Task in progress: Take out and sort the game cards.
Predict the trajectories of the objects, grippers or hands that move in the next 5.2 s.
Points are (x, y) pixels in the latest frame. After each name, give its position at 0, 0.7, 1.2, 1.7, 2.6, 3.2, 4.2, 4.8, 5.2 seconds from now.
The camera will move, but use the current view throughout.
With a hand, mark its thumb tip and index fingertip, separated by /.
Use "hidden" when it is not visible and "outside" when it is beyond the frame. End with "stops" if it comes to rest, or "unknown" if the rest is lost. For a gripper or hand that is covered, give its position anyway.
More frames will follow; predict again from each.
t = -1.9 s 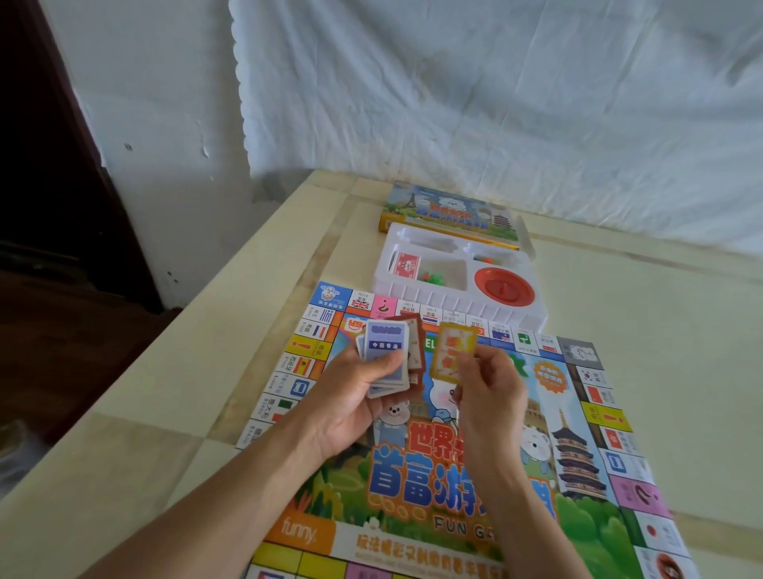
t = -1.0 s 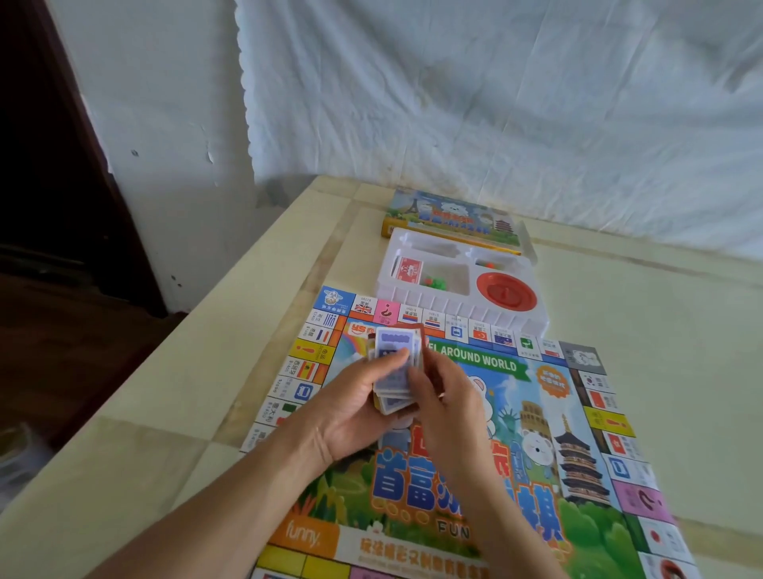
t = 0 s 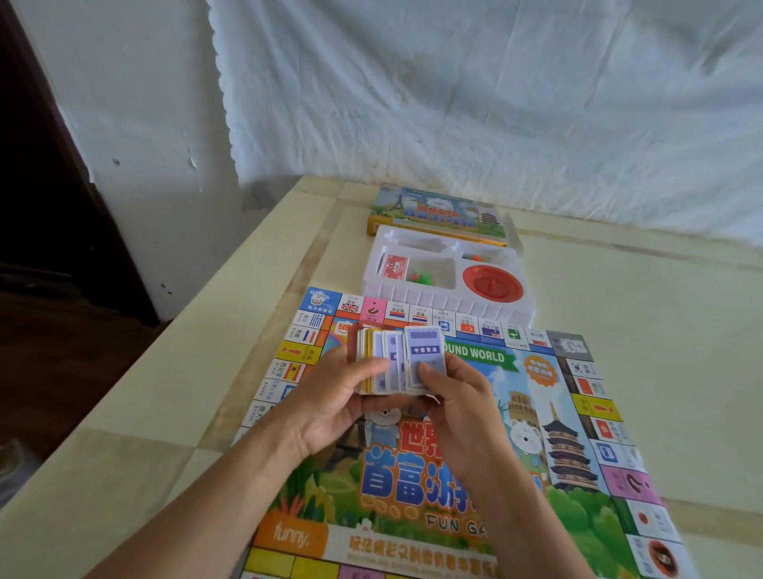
blue-and-white card stack: (426, 357) (426, 354) (418, 358) (389, 387) (389, 368) (384, 349) (345, 335) (333, 338) (333, 338)
thick yellow card stack: (368, 350) (367, 342) (370, 345) (359, 345) (351, 340) (341, 342) (287, 330) (400, 351) (411, 354)
red-brown card stack: (352, 341) (348, 337) (346, 340) (340, 336) (333, 329) hidden (265, 318) (348, 336) (344, 340)
left hand: (401, 362)/(407, 346) (400, 363)/(398, 340) (404, 367)/(398, 344) (370, 340)/(386, 342) (388, 359)/(377, 342) (366, 332)/(378, 337) (306, 315)/(307, 317) (391, 357)/(405, 342) (397, 359)/(401, 345)
right hand: (416, 366)/(404, 356) (417, 363)/(404, 355) (411, 366)/(400, 359) (416, 402)/(403, 368) (378, 409)/(396, 308) (360, 382)/(377, 317) (333, 364)/(337, 323) (406, 358)/(405, 349) (420, 365)/(415, 364)

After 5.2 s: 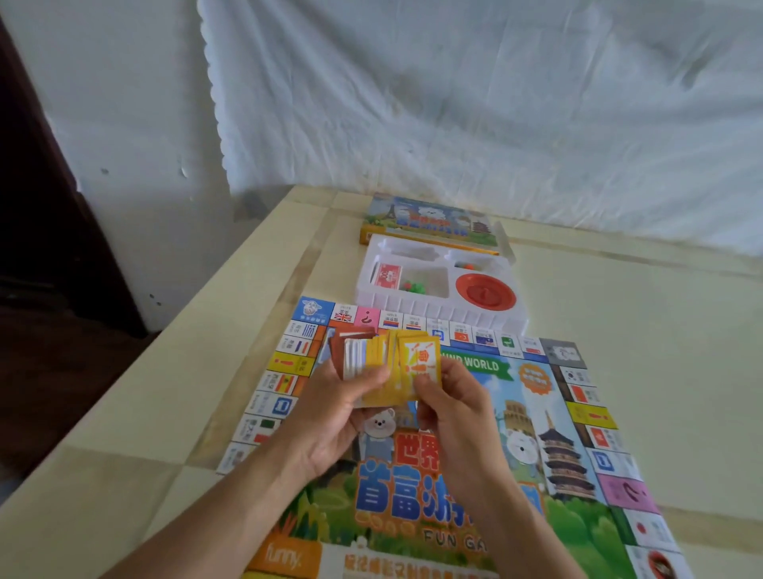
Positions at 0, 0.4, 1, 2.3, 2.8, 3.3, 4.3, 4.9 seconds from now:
thick yellow card stack: (405, 365) (410, 367) (418, 367) (394, 386) (395, 386) (394, 385) (377, 353) hidden
blue-and-white card stack: (355, 356) (356, 362) (367, 364) (346, 366) (353, 385) (353, 385) (296, 352) (391, 370)
red-brown card stack: (337, 351) (335, 343) (339, 348) (335, 344) (352, 348) (353, 350) (270, 328) (345, 350)
left hand: (391, 370)/(396, 355) (392, 374)/(394, 354) (393, 370)/(401, 351) (390, 378)/(384, 355) (384, 370)/(397, 367) (385, 369)/(404, 373) (305, 322)/(315, 326) (383, 366)/(403, 357)
right hand: (415, 376)/(410, 375) (413, 379)/(409, 382) (417, 377)/(407, 373) (387, 391)/(387, 375) (373, 414)/(382, 339) (367, 417)/(380, 339) (369, 379)/(370, 341) (399, 376)/(399, 362)

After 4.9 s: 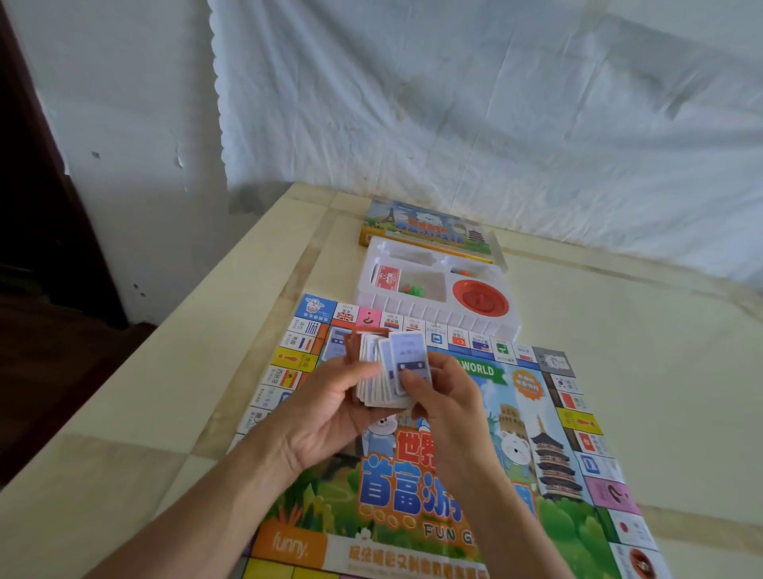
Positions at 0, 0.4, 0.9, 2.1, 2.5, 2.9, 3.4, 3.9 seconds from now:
blue-and-white card stack: (397, 368) (407, 366) (419, 365) (391, 422) (419, 399) (409, 403) (403, 395) (403, 391)
red-brown card stack: (354, 347) (346, 347) (353, 346) (368, 362) (379, 371) (374, 369) stops
left hand: (391, 364)/(408, 356) (395, 366)/(400, 356) (391, 363)/(397, 350) (376, 372)/(391, 356) (418, 392)/(420, 380) (409, 392)/(405, 381) (401, 368)/(419, 370) (401, 379)/(422, 368)
right hand: (403, 374)/(403, 361) (419, 375)/(410, 365) (420, 373)/(412, 364) (428, 444)/(412, 414) (404, 417)/(394, 390) (394, 438)/(404, 353) (383, 432)/(396, 343) (377, 424)/(396, 345)

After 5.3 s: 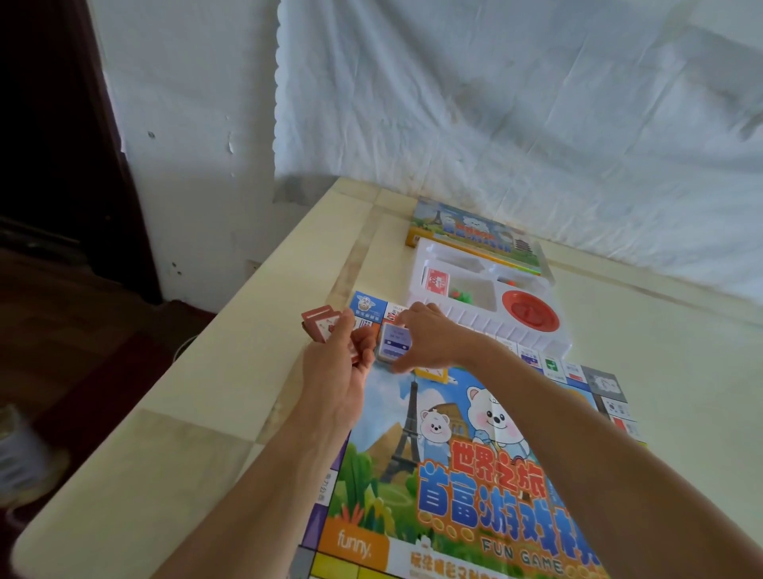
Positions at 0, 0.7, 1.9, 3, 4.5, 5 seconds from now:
red-brown card stack: (324, 325) (459, 377) (495, 393) (510, 421) (482, 429) (495, 420)
thin bunch of yellow cards: hidden hidden hidden (448, 378) (453, 393) (466, 408)
left hand: (355, 312)/(361, 322) (461, 365)/(489, 372) (475, 380)/(483, 396) (469, 388)/(485, 386) (479, 414)/(478, 413) (505, 417)/(509, 420)
right hand: (387, 367)/(394, 322) (469, 386)/(471, 368) (495, 396)/(485, 385) (498, 426)/(482, 405) (458, 470)/(485, 375) (465, 455)/(490, 371)

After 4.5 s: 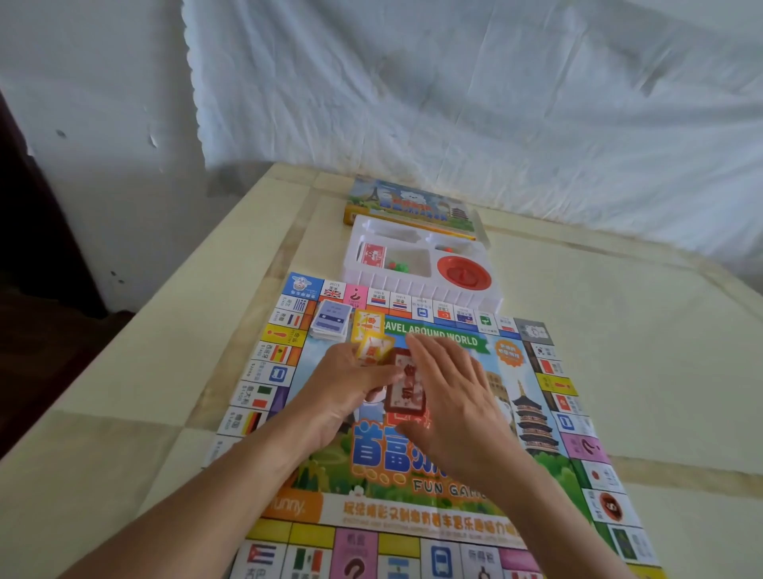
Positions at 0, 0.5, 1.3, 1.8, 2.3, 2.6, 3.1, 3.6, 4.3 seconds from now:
red-brown card stack: (408, 382) (412, 369) (417, 329) (403, 330) stops
thin bunch of yellow cards: (376, 352) (377, 360) (332, 324) (324, 324) (337, 334) (348, 339) (370, 322) stops
left hand: (404, 369)/(403, 368) (410, 362)/(427, 369) (356, 316)/(365, 320) (348, 313)/(353, 318) (331, 302)/(364, 315) (352, 308)/(371, 315) (303, 306)/(323, 305) (305, 309)/(325, 308) (342, 240)/(362, 233)
right hand: (388, 422)/(406, 331) (387, 405)/(402, 325) (407, 354)/(410, 307) (400, 354)/(396, 309) (360, 346)/(348, 287) (340, 363)/(335, 311) (364, 341)/(370, 305) (359, 343)/(367, 313) (413, 252)/(407, 246)

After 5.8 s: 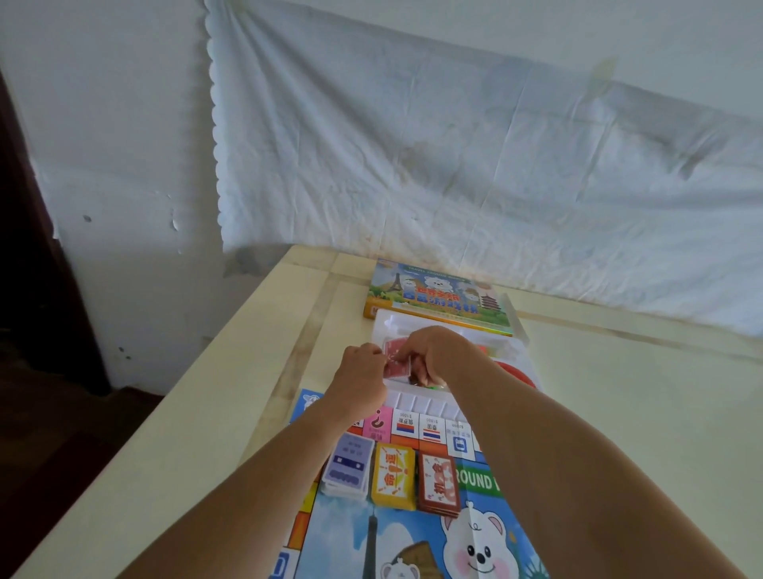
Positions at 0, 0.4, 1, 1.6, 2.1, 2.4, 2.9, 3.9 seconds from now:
pink-topped play money stack: (397, 357) (449, 334) (467, 418) (500, 574) (505, 576) (503, 573) (508, 568) outside
left hand: (376, 372)/(385, 363) (367, 356)/(376, 327) (425, 557)/(449, 539) (491, 533)/(517, 513) (504, 577)/(521, 539) (501, 569)/(518, 534) (497, 563)/(517, 526) (496, 553)/(507, 535)
right hand: (397, 365)/(400, 370) (445, 342)/(448, 340) outside/(414, 572) (506, 528)/(504, 483) (503, 545)/(498, 514) (506, 546)/(497, 526) (513, 545)/(503, 530) outside/(473, 538)

